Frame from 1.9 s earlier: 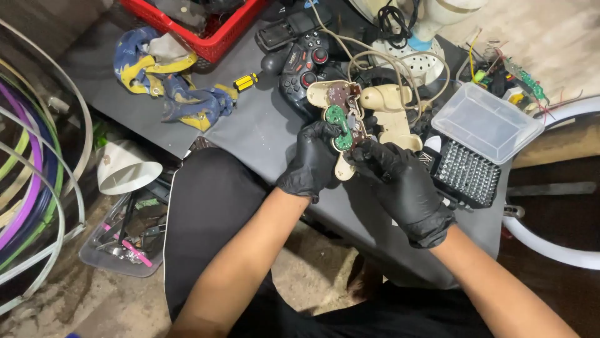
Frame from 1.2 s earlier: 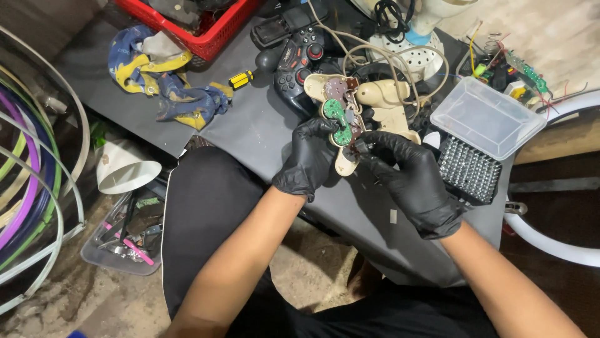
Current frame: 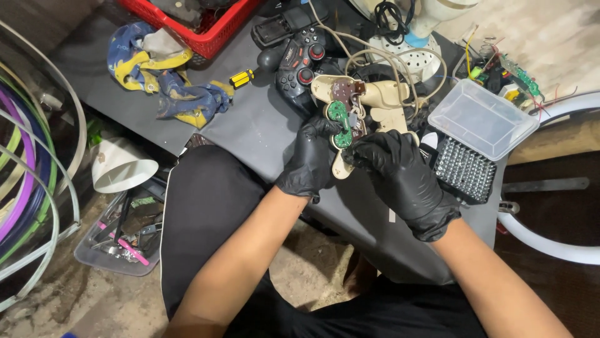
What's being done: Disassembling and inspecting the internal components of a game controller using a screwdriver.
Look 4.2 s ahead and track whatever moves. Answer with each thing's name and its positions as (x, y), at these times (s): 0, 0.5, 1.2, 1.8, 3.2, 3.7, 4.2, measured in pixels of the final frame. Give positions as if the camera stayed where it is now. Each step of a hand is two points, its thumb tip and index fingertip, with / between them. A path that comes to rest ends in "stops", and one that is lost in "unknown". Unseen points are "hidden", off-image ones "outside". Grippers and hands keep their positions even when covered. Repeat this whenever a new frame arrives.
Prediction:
beige controller half with circuit boards: (343, 123) (345, 124) (347, 123) (344, 123) (349, 134) (351, 129) (346, 124)
left hand: (345, 121)/(348, 106) (348, 124)/(349, 104) (356, 119)/(358, 110) (350, 122)/(356, 118) (360, 130)/(365, 115) (354, 124)/(353, 105) (350, 130)/(343, 107)
right hand: (359, 162)/(357, 151) (358, 163)/(355, 152) (360, 162)/(361, 150) (362, 169)/(359, 153) (367, 179)/(367, 157) (356, 170)/(362, 152) (345, 172)/(355, 152)

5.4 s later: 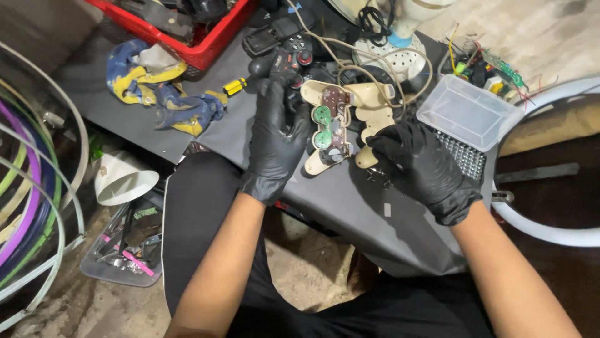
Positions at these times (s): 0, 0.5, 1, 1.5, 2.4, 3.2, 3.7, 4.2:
precision screwdriver: hidden (403, 179) (398, 173) (396, 173) (410, 178) (402, 168) (411, 173) (422, 177)
metal screwdriver bit: hidden (375, 170) hidden hidden (431, 155) (442, 151) hidden hidden
left hand: (298, 104)/(297, 77) (353, 132)/(366, 106) (390, 166)/(405, 156) (397, 173)/(411, 160) (414, 190)/(419, 161) (387, 183)/(402, 160) (404, 186)/(415, 165) (417, 184)/(432, 164)
right hand: (376, 156)/(377, 147) (399, 184)/(400, 173) (394, 183)/(395, 176) (411, 185)/(413, 183) (424, 160)/(434, 143) (450, 146)/(449, 141) (485, 154)/(486, 149) (458, 170)/(461, 159)

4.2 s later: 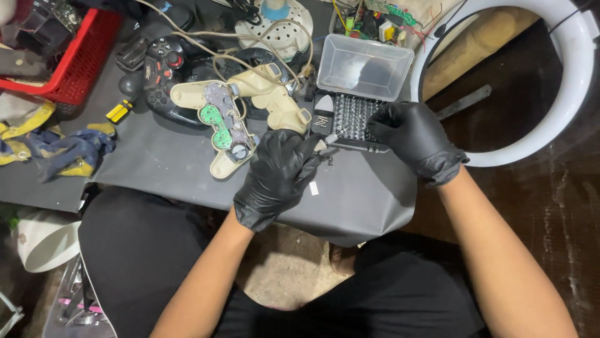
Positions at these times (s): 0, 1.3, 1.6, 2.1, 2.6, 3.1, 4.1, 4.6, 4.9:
precision screwdriver: (315, 150) (315, 150) (316, 150) (330, 151) (330, 150) (328, 150) (285, 137) (274, 137) (270, 138)
metal screwdriver bit: hidden hidden hidden hidden hidden hidden (331, 117) (320, 116) (314, 118)
left hand: (312, 158)/(319, 134) (314, 159)/(316, 135) (315, 160)/(318, 134) (330, 161)/(332, 136) (325, 161)/(335, 132) (325, 161)/(333, 133) (278, 156)/(286, 127) (267, 156)/(273, 124) (260, 157)/(269, 125)
right hand: (368, 128)/(369, 116) (368, 130)/(368, 129) (375, 127)/(368, 128) (393, 130)/(393, 123) (389, 132)/(394, 125) (382, 137)/(394, 130) (339, 109)/(339, 110) (322, 113)/(320, 111) (319, 122)/(314, 114)

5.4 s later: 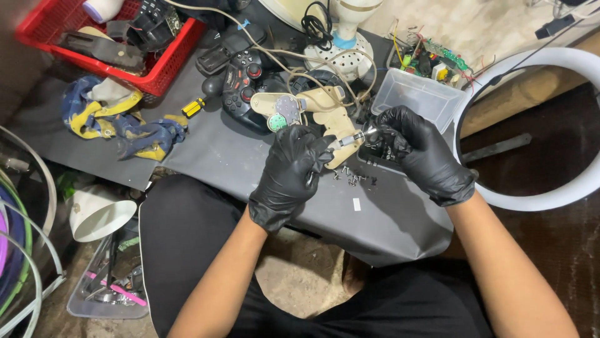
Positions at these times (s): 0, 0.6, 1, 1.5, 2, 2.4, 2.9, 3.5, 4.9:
beige controller half with circuit boards: (283, 114) (283, 114) (283, 114) (283, 114) (289, 137) (293, 138) (315, 94) (283, 86) (280, 91)
precision screwdriver: (332, 146) (329, 141) (326, 130) (350, 108) (349, 104) (354, 101) (370, 87) (359, 91) (344, 122)
metal screwdriver bit: (371, 131) (365, 119) (348, 95) (329, 69) (325, 68) (333, 69) (351, 48) (338, 58) (317, 91)
left hand: (314, 163)/(329, 140) (316, 156)/(325, 136) (320, 147)/(320, 132) (236, 113)/(233, 120) (282, 145)/(288, 143) (283, 146)/(289, 130) (297, 104)/(292, 74) (254, 84)/(243, 71) (232, 89)/(226, 69)
right hand: (365, 134)/(363, 129) (355, 130)/(355, 134) (319, 135)/(321, 122) (348, 105)/(348, 93) (349, 118)/(352, 97) (357, 118)/(360, 98) (374, 104)/(378, 82) (368, 107)/(369, 88) (349, 138)/(351, 114)

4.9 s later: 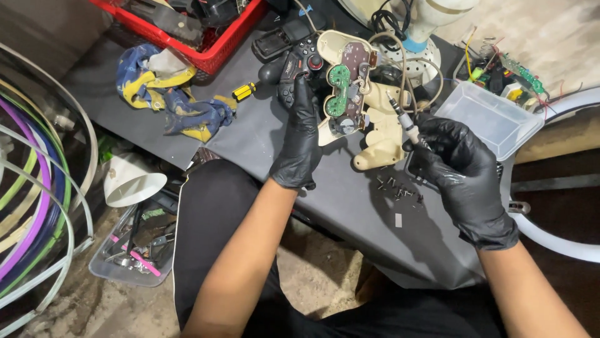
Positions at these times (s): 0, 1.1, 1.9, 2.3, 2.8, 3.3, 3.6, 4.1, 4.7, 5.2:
beige controller half with circuit boards: (345, 90) (365, 100) (354, 97) (343, 90) (340, 89) (333, 86) (334, 87) (335, 87) (330, 89) (335, 90)
precision screwdriver: (414, 136) (377, 145) (389, 136) (374, 153) (373, 151) (375, 152) (370, 157) (369, 158) (370, 156) (406, 126)
metal screwdriver bit: (390, 98) hidden (381, 97) (354, 129) (350, 127) (339, 129) (334, 137) (334, 135) (334, 133) (381, 91)
left hand: (299, 81)/(293, 59) (317, 94)/(334, 84) (304, 104)/(320, 90) (294, 105)/(309, 89) (293, 82)/(323, 71) (293, 85)/(296, 59) (294, 85)/(300, 63) (297, 87)/(312, 77) (305, 82)/(323, 80) (341, 100)/(326, 81)
right hand: (417, 154)/(424, 128) (352, 155)/(363, 133) (354, 136)/(366, 130) (342, 160)/(350, 136) (370, 156)/(367, 144) (383, 167)/(378, 147) (379, 170)/(376, 155) (381, 169)/(373, 153) (378, 165)/(375, 150) (417, 134)/(414, 127)

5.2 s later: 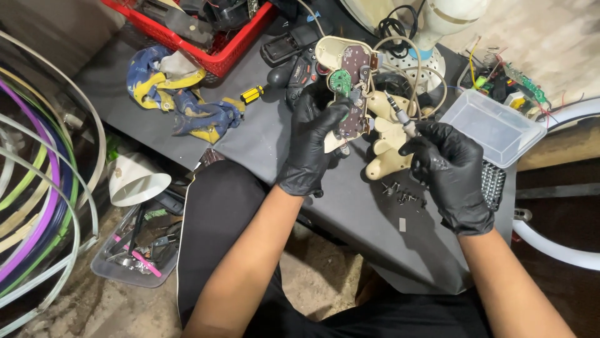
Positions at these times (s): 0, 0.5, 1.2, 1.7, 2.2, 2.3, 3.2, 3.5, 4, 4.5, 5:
beige controller half with circuit boards: (349, 93) (354, 96) (352, 95) (352, 96) (354, 97) (354, 97) (353, 99) (350, 98) (354, 101) (357, 103) (350, 98)
precision screwdriver: (411, 130) (415, 128) (401, 133) (384, 143) (382, 142) (381, 142) (379, 146) (376, 147) (381, 139) (385, 136) (374, 146)
metal screwdriver bit: (387, 96) (392, 94) (370, 102) (353, 120) (354, 120) (354, 120) (347, 122) (346, 125) (351, 111) (357, 105) (345, 123)
left hand: (348, 104)/(333, 85) (354, 119)/(331, 91) (345, 132)/(330, 114) (307, 100)/(319, 89) (316, 104)/(326, 94) (318, 103)/(327, 93) (327, 108)/(329, 99) (327, 104)/(328, 89) (335, 104)/(332, 86) (339, 103)/(335, 83) (330, 102)/(330, 86)
right hand: (422, 138)/(419, 131) (419, 143)/(419, 129) (409, 145)/(411, 133) (386, 151)/(392, 133) (391, 147)/(391, 132) (391, 148)/(390, 134) (388, 151)/(388, 137) (388, 152)/(386, 138) (391, 148)/(389, 134) (400, 144)/(396, 130) (383, 153)/(385, 139)

